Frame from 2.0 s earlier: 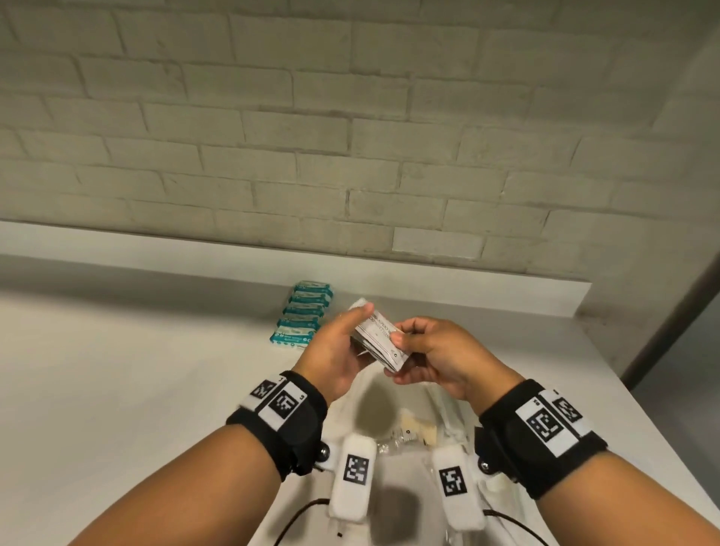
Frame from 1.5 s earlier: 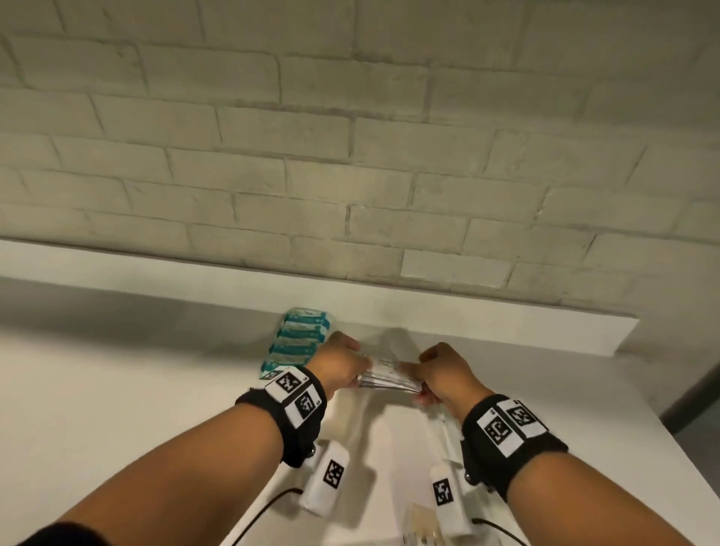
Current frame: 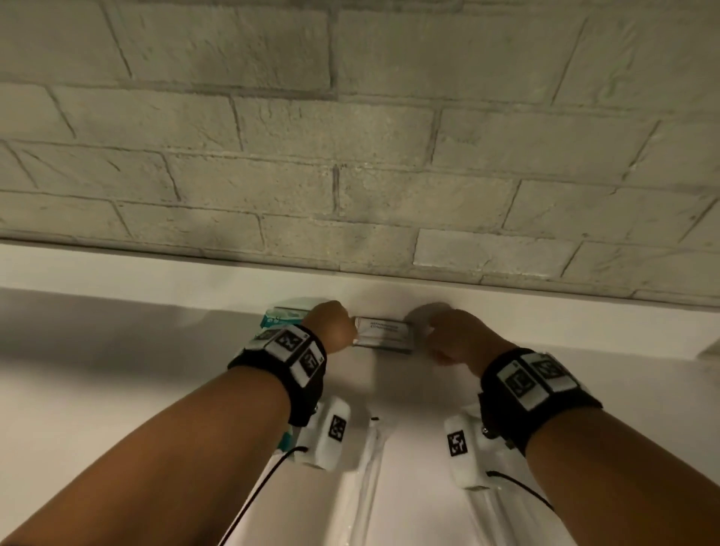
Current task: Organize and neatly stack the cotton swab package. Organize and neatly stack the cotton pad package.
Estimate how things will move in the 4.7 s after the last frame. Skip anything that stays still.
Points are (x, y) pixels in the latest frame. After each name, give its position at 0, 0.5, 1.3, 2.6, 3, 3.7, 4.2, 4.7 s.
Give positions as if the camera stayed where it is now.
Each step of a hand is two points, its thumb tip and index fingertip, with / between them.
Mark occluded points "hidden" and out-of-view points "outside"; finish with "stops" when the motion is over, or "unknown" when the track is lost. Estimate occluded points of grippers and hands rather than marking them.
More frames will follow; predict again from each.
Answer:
left hand: (349, 333)/(339, 321) (352, 338)/(347, 333) outside outside outside outside outside outside

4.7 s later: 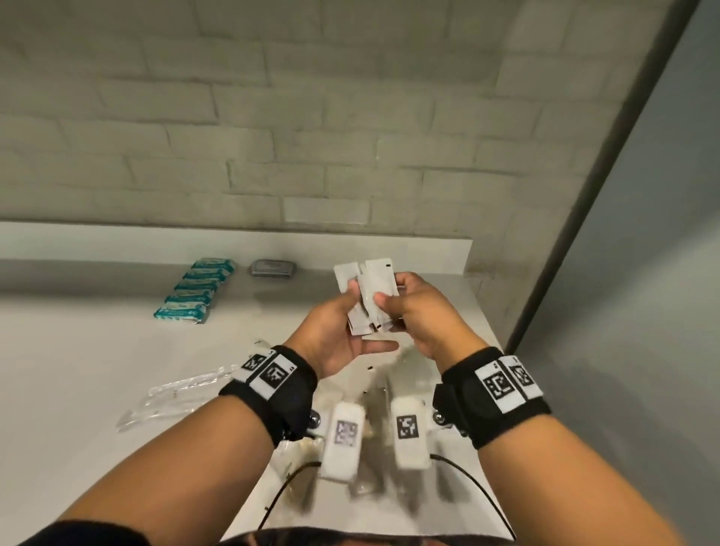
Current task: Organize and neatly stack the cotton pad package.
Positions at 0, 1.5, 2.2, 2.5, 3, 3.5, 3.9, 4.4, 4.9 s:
bunch of white cotton pad sachets: (367, 295) (223, 308) (234, 290) (250, 303) (252, 300) (245, 305) (249, 308) (245, 312) (234, 308)
left hand: (356, 282)/(387, 290) (233, 309)/(250, 305) (248, 296)/(253, 289) (244, 295)/(256, 297) (235, 303)/(243, 301) (241, 306)/(251, 316) (249, 316)/(261, 316) (252, 329)/(260, 316) (234, 322)/(242, 315)
right hand: (375, 296)/(375, 282) (271, 299)/(273, 291) (264, 297)/(264, 285) (266, 298)/(267, 287) (263, 296)/(265, 290) (235, 305)/(233, 296) (262, 292)/(267, 299) (247, 302)/(247, 300) (274, 298)/(276, 296)

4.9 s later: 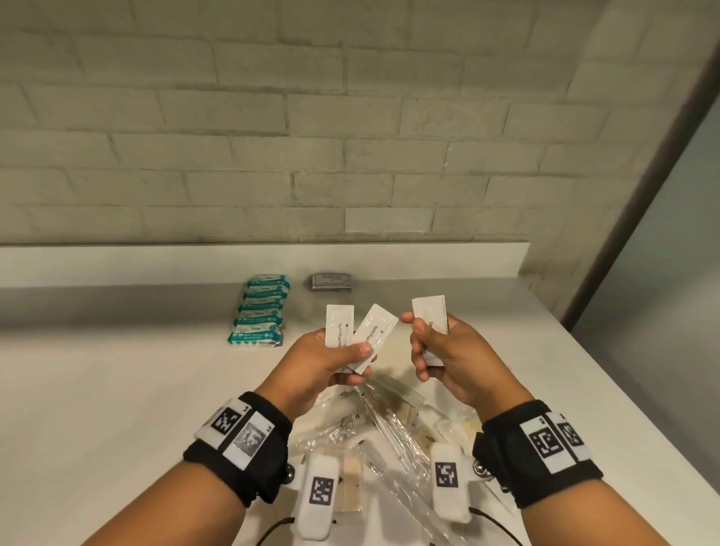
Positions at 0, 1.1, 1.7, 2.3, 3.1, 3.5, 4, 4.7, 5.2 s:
bunch of white cotton pad sachets: (362, 331) (378, 365) (364, 324) (351, 347) (326, 302) (354, 329) (347, 322) (336, 301) (334, 302)
left hand: (368, 347)/(368, 338) (367, 367)/(364, 352) (366, 322)/(361, 318) (370, 339)/(378, 335) (321, 280)/(330, 285) (343, 307)/(331, 294) (343, 333)/(339, 326) (328, 310)/(327, 305) (332, 326)/(324, 301)
right hand: (412, 319)/(403, 315) (375, 330)/(367, 366) (355, 348)/(356, 326) (342, 384)/(332, 270) (338, 299)/(335, 308) (358, 330)/(355, 325) (357, 334)/(354, 320) (335, 311)/(346, 310) (381, 325)/(380, 305)

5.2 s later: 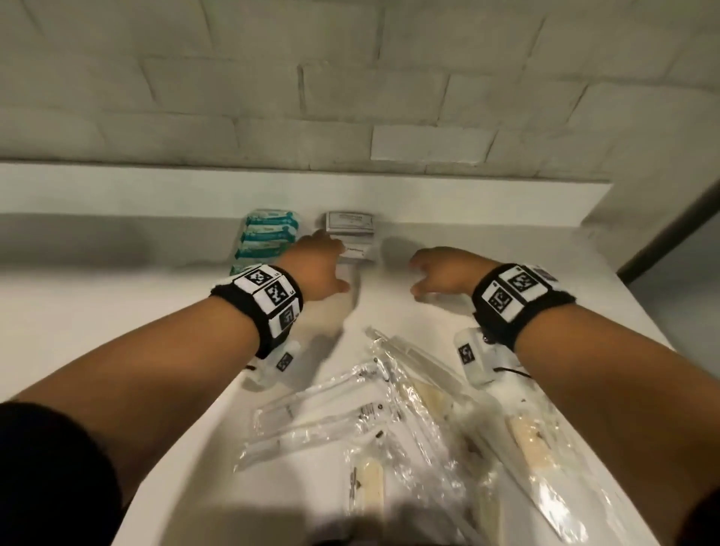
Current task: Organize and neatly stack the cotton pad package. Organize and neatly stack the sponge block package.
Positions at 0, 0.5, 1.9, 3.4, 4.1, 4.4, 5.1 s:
bunch of wrapped beige sponge blocks: (430, 400) (430, 400) (416, 386) (376, 340) (421, 331) (432, 297) (411, 278)
left hand: (350, 286)/(340, 252) (393, 434)/(351, 432) (477, 521)/(466, 463) (460, 422)/(447, 421) (341, 364)/(342, 347) (386, 311)/(398, 293) (501, 342)/(494, 303)
right hand: (411, 289)/(410, 260) (457, 387)/(452, 383) (555, 474)/(542, 441) (537, 453)/(517, 409) (464, 402)/(439, 349) (437, 344)/(434, 326) (515, 266)/(491, 286)

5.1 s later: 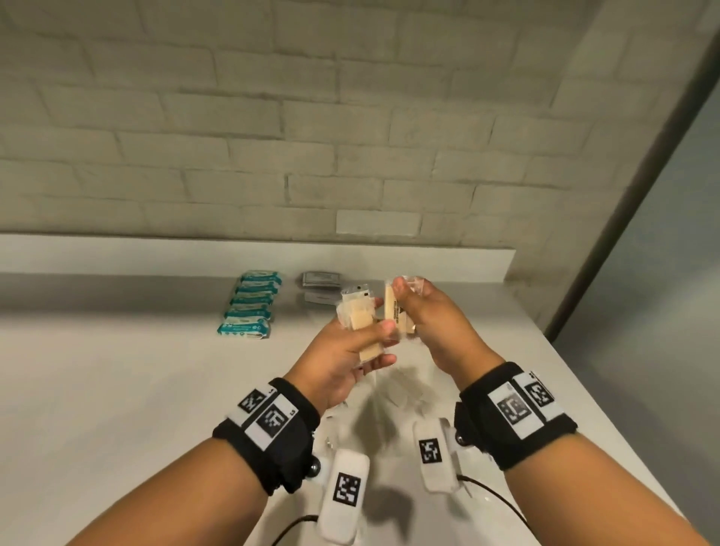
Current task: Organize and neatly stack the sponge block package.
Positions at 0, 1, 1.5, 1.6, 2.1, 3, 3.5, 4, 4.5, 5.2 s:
bunch of wrapped beige sponge blocks: (369, 321) (391, 347) (353, 368) (355, 370) (359, 382) (360, 371) (345, 386) (357, 398) (326, 378) (338, 403)
wrapped beige sponge block: hidden (437, 387) (451, 514) (442, 524) stops
left hand: (390, 322)/(389, 303) (410, 361)/(398, 334) (371, 369)/(377, 352) (374, 371)/(376, 360) (362, 347)/(380, 362) (385, 391)/(387, 374) (356, 389)/(362, 382) (363, 370)/(381, 384) (361, 389)/(352, 376) (354, 409)/(359, 396)
right hand: (394, 278)/(386, 292) (419, 354)/(420, 349) (431, 463)/(435, 457) (422, 480)/(428, 469) (404, 361)/(417, 361) (402, 384)/(408, 375) (419, 464)/(420, 464) (358, 392)/(371, 388) (383, 387)/(388, 379) (402, 451)/(405, 442)

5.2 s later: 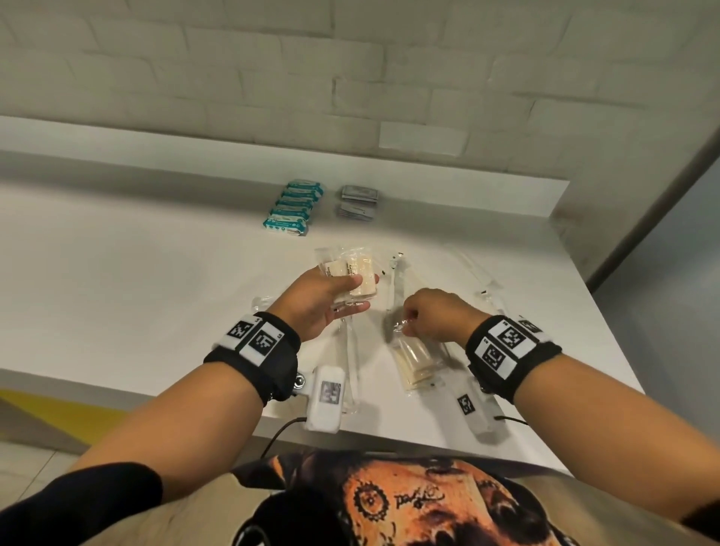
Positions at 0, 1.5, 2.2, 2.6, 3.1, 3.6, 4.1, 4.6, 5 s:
bunch of wrapped beige sponge blocks: (350, 275) (362, 269) (418, 359) (418, 359) (428, 364) (418, 326) (420, 345) (425, 329) (387, 250)
left hand: (362, 279)/(368, 271) (368, 270)/(374, 263) (395, 267)/(387, 257) (396, 296)/(391, 298) (412, 352)/(407, 364) (391, 333)/(388, 300) (404, 355)/(414, 310) (422, 334)/(415, 297) (384, 262)/(390, 266)
right hand: (402, 328)/(407, 324) (403, 303)/(404, 307) (412, 244)/(411, 245) (419, 275)/(421, 283) (421, 348)/(435, 357) (423, 336)/(421, 315) (423, 362)/(423, 345) (433, 340)/(435, 332) (383, 265)/(385, 268)

